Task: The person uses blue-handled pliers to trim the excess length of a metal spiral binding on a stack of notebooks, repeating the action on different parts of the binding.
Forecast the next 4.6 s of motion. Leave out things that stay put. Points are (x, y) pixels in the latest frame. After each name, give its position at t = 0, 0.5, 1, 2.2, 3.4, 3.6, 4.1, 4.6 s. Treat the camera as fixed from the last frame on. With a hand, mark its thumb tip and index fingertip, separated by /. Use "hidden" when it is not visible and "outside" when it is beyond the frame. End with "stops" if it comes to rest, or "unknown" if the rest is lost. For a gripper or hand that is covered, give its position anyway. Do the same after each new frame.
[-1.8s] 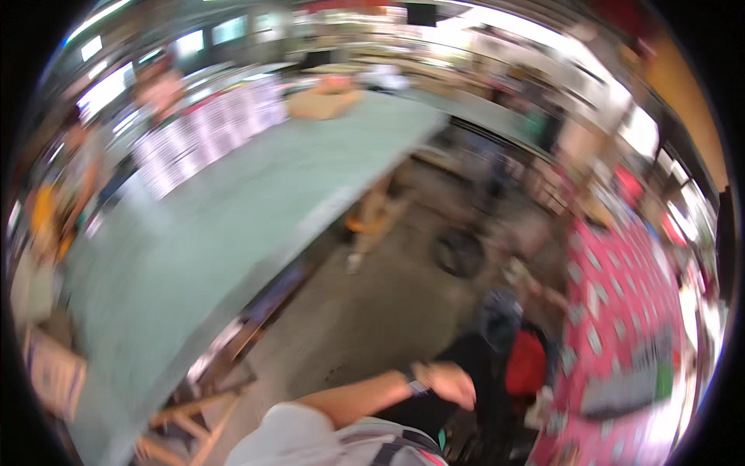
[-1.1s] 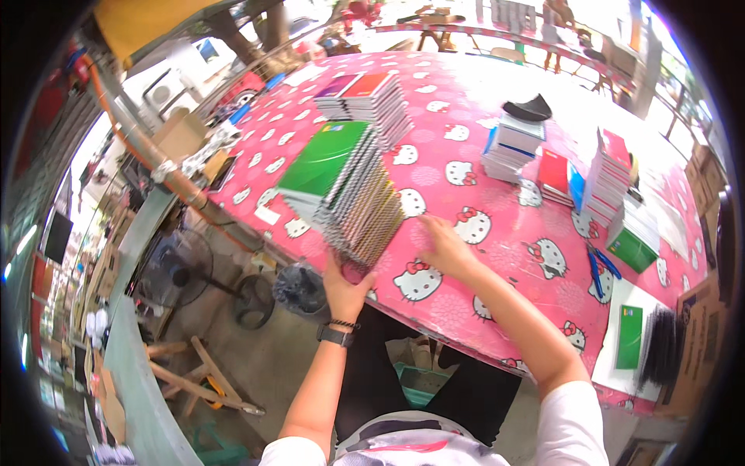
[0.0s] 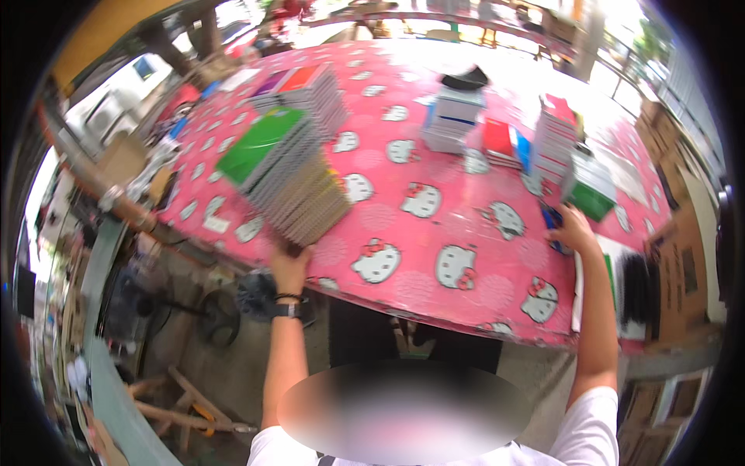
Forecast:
blue-handled pliers: (553, 225) (456, 188) (295, 203) (289, 204) (295, 214) (297, 215) (300, 219) (302, 224)
left hand: (311, 246)/(292, 231) (271, 215)/(226, 206) (239, 197)/(235, 191) (231, 199)/(248, 210) (229, 193)/(248, 207) (229, 193)/(248, 206) (225, 195)/(246, 208) (223, 197)/(244, 204)
right hand: (547, 236)/(556, 211) (469, 175)/(448, 173) (307, 217)/(301, 185) (307, 226)/(308, 188) (312, 228)/(313, 198) (313, 237)/(314, 207) (315, 237)/(315, 203) (317, 241)/(317, 211)

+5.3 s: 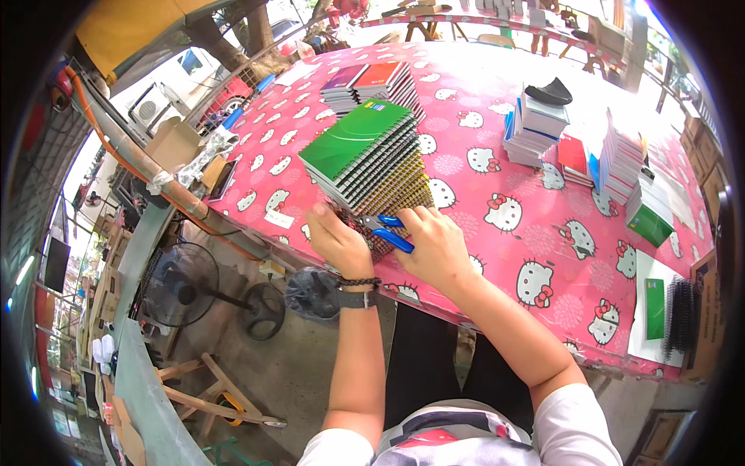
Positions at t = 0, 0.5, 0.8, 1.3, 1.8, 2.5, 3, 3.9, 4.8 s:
blue-handled pliers: (385, 228) (389, 233) (397, 234) (391, 237) (459, 230) (467, 239) (407, 239) (396, 239) (394, 244)
left hand: (317, 204)/(332, 216) (315, 207)/(338, 216) (316, 207)/(338, 218) (319, 206)/(339, 214) (321, 244)/(327, 239) (321, 302)/(320, 298) (350, 223)/(357, 225) (330, 215)/(353, 227) (329, 218)/(354, 231)
right hand: (400, 248)/(406, 222) (406, 248)/(410, 223) (409, 255)/(414, 231) (411, 255)/(411, 226) (446, 248)/(449, 233) (455, 253)/(458, 235) (417, 255)/(416, 223) (410, 259)/(413, 226) (404, 265)/(408, 236)

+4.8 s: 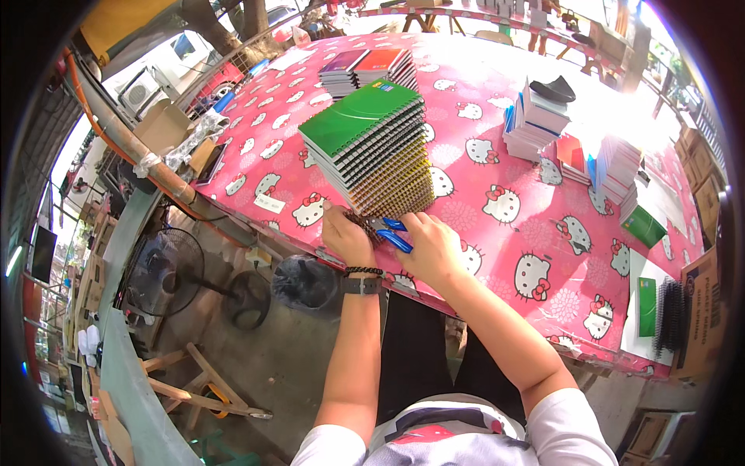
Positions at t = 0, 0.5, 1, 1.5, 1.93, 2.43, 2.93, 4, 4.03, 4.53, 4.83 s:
blue-handled pliers: (389, 232) (389, 236) (390, 238) (394, 241) (393, 242) (397, 243) (479, 235) (461, 239) stops
left hand: (323, 203)/(348, 217) (319, 201)/(346, 217) (318, 201)/(345, 215) (320, 224)/(347, 226) (335, 218)/(358, 228) (334, 217)/(360, 229) (242, 239)/(263, 242) (375, 245)/(345, 227) (372, 246)/(344, 228) (368, 252)/(351, 235) (372, 245)/(342, 226)
right hand: (399, 254)/(404, 224) (399, 255)/(404, 230) (403, 256)/(408, 229) (407, 258)/(411, 230) (406, 260)/(411, 239) (407, 260)/(412, 240) (475, 249)/(486, 224) (440, 291)/(444, 283) (437, 289)/(444, 282) (445, 293)/(446, 285) (442, 292)/(445, 284)

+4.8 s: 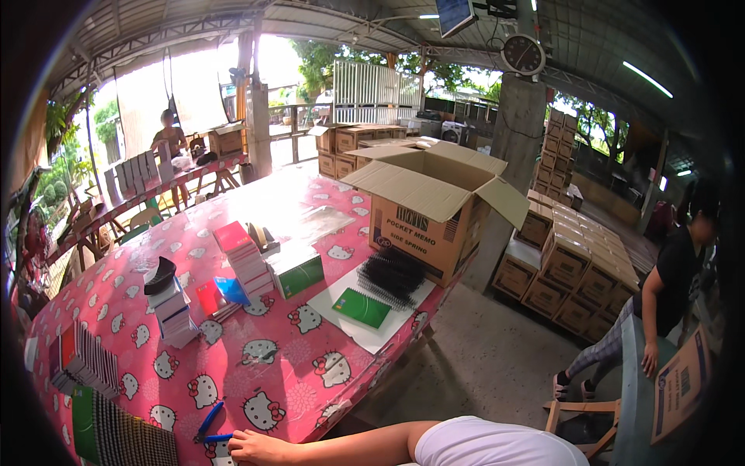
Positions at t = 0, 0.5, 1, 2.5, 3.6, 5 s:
blue-handled pliers: (209, 428) (209, 428) (209, 428) (202, 440) outside outside
right hand: (248, 465)/(241, 459) (252, 460)/(246, 456) (253, 458)/(244, 455) (214, 448)/(205, 434) outside/(192, 461) outside/(194, 459)

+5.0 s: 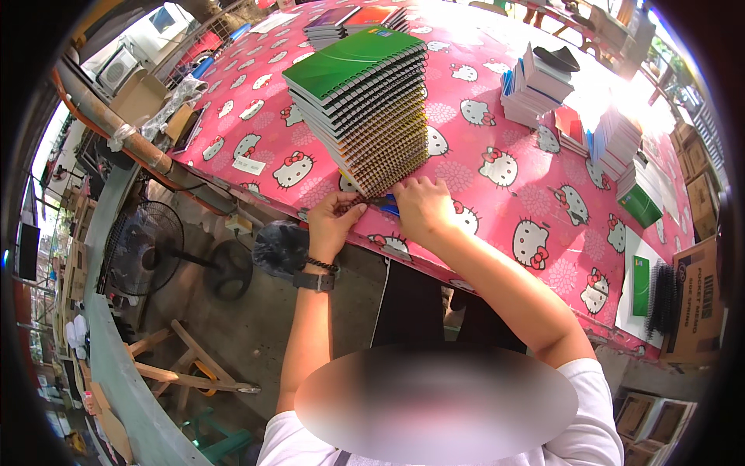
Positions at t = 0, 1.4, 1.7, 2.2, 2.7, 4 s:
blue-handled pliers: (387, 204) (506, 202) (539, 215) (379, 152) (368, 151) (374, 164)
left hand: (362, 205)/(357, 197) (257, 223)/(238, 219) (233, 128)/(225, 118) (376, 110)/(361, 36) (370, 110)/(358, 32) (368, 109)/(355, 31)
right hand: (407, 217)/(406, 199) (494, 208)/(497, 194) (552, 200)/(526, 193) (381, 175)/(378, 123) (372, 171)/(363, 125) (374, 185)/(372, 139)

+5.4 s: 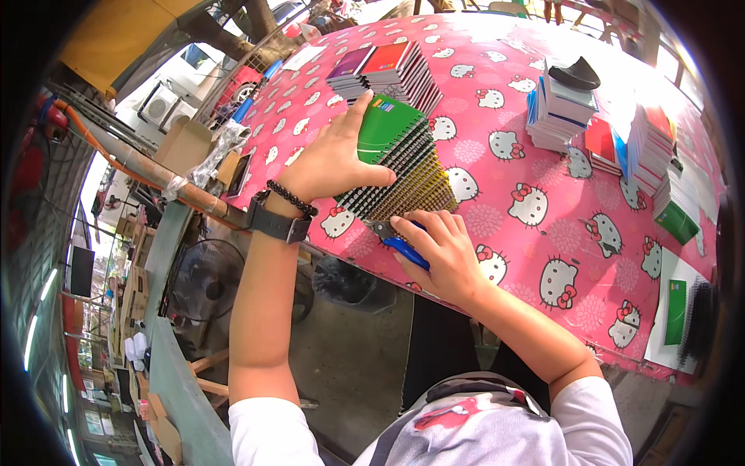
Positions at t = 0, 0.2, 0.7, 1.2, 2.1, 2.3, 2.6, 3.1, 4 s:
blue-handled pliers: (399, 242) (399, 242) (402, 243) (401, 245) (406, 252) (409, 257) (408, 253) (412, 256) (414, 254)
right hand: (404, 253)/(396, 219) (398, 254)/(390, 229) (404, 255)/(398, 220) (400, 258)/(393, 239) (410, 261)/(403, 227) (410, 258)/(401, 245) (411, 264)/(407, 231) (414, 266)/(409, 237) (415, 265)/(414, 236)

